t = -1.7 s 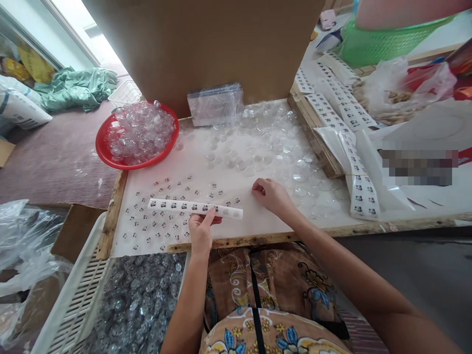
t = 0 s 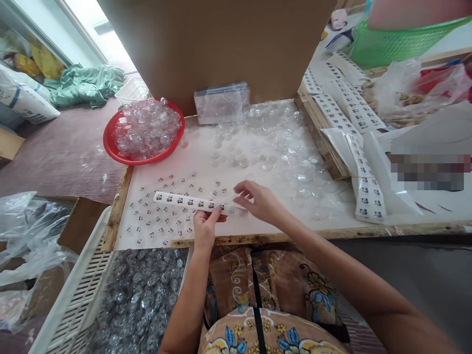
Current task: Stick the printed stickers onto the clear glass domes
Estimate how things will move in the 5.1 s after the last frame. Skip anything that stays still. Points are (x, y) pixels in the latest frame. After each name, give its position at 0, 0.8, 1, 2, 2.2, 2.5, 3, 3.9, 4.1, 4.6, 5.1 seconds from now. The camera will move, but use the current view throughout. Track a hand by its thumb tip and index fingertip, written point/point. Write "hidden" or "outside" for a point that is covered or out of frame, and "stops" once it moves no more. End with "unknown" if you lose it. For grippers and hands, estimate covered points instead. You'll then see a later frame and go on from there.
white sticker backing strip: (201, 204) (203, 203) (204, 204) (207, 203) (209, 205) (211, 206) stops
small printed sticker: (222, 206) (258, 188) (258, 188) hidden hidden hidden hidden hidden hidden hidden hidden
small printed sticker: hidden hidden hidden (220, 202) (231, 188) (251, 176) (249, 177) (234, 179) stops
left hand: (221, 207)/(220, 209) (213, 203)/(217, 208) (214, 203)/(217, 209) (208, 202)/(213, 197) (210, 203)/(215, 199) (211, 203)/(216, 200) stops
right hand: (236, 199)/(235, 193) (261, 187)/(264, 190) (260, 189)/(261, 191) (223, 205)/(220, 205) (233, 187)/(236, 190) (255, 174)/(258, 176) (251, 178)/(250, 177) (253, 173)/(252, 169) (253, 182)/(252, 180) (266, 172)/(265, 173) (272, 179)/(271, 178)

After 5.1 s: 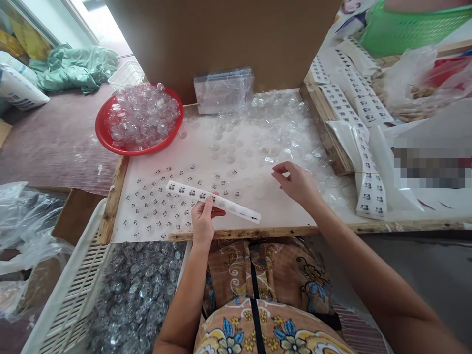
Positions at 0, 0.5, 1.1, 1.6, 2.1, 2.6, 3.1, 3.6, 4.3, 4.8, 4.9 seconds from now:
small printed sticker: hidden hidden hidden hidden hidden hidden (222, 200) (228, 200) (259, 180) stops
right hand: (273, 173)/(273, 171) (248, 183)/(243, 183) (253, 195)/(252, 190) (247, 204)/(245, 203) (262, 185)/(257, 181) (264, 173)/(257, 171) (225, 201)/(221, 201) (229, 197)/(231, 200) (262, 179)/(266, 181) (262, 176)/(262, 173) (263, 175)/(262, 169)

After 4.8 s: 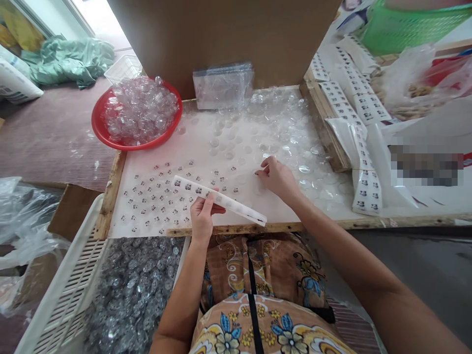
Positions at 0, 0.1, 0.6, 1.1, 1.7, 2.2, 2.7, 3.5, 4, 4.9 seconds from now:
white sticker backing strip: (220, 200) (220, 199) (219, 196) (226, 201) (229, 204) stops
small printed sticker: hidden hidden (211, 191) (219, 196) (262, 184) (258, 189) (258, 185) (262, 177) stops
left hand: (213, 195)/(217, 191) (213, 195)/(215, 188) (206, 194)/(214, 193) (209, 194)/(215, 194) (204, 193)/(210, 194) (203, 194)/(209, 195) (204, 194)/(212, 193) (208, 195)/(215, 196) stops
right hand: (260, 173)/(261, 170) (261, 171)/(261, 165) (213, 194)/(207, 190) (222, 196)/(222, 200) (262, 182)/(268, 186) (259, 188)/(263, 191) (262, 184)/(262, 184) (268, 179)/(266, 179) (267, 177)/(268, 178) (266, 176)/(269, 178)

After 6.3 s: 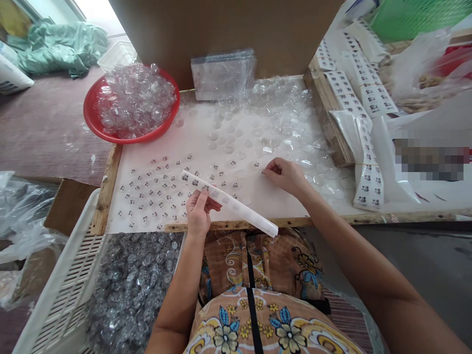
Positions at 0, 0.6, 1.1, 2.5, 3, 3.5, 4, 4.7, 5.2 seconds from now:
white sticker backing strip: (229, 202) (230, 202) (230, 201) (228, 201) (229, 202) (229, 202) (230, 203) (239, 206) (244, 214)
small printed sticker: hidden hidden hidden hidden hidden hidden hidden (216, 196) (245, 160)
right hand: (265, 172)/(269, 173) (266, 172)/(269, 173) (265, 171)/(268, 173) (267, 170)/(270, 172) (266, 171)/(268, 173) (266, 173)/(263, 174) (257, 170)/(255, 165) (221, 195)/(216, 196) (244, 164)/(248, 166)

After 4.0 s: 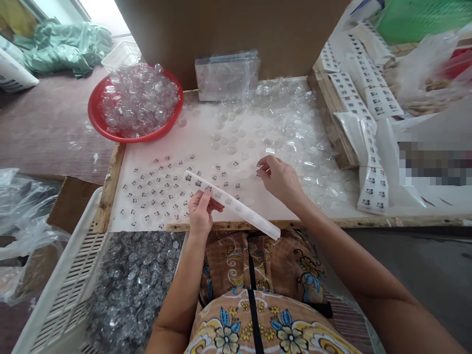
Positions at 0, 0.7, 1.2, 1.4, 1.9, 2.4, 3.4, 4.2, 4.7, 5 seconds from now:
white sticker backing strip: (232, 204) (241, 207) (246, 214) (246, 219) (245, 218) (246, 220) (247, 230) (240, 236) stops
small printed sticker: hidden (218, 196) (248, 161) (241, 174) stops
small printed sticker: hidden (193, 191) (196, 189) (194, 187) (195, 187) (195, 190) (232, 169) (248, 197) (245, 204) (245, 203)
left hand: (209, 190)/(216, 190) (211, 191)/(216, 188) (211, 193)/(217, 193) (209, 192)/(216, 193) (209, 192)/(216, 193) (211, 193)/(219, 194) (227, 207)/(227, 200) (220, 208)/(220, 203) stops
right hand: (259, 171)/(257, 166) (223, 196)/(218, 196) (247, 164)/(251, 167) (244, 174)/(248, 176) (247, 173)/(247, 175) (248, 171)/(244, 161) (247, 166)/(249, 170) (254, 192)/(256, 194) (250, 200)/(251, 201) (250, 199)/(249, 199)

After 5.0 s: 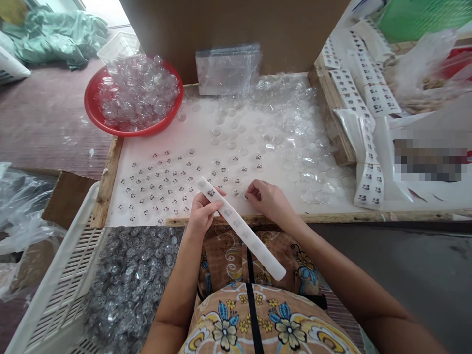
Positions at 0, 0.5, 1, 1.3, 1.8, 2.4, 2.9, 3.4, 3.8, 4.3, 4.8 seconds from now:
right hand: (250, 194)/(249, 194) (254, 189)/(251, 188) (251, 166)/(249, 154) (241, 171)/(236, 161) (242, 179)/(235, 173) (250, 162)/(243, 152) (236, 168)/(226, 163) (234, 166)/(230, 165) (238, 181)/(232, 179) (232, 183)/(228, 181) (251, 173)/(246, 172)

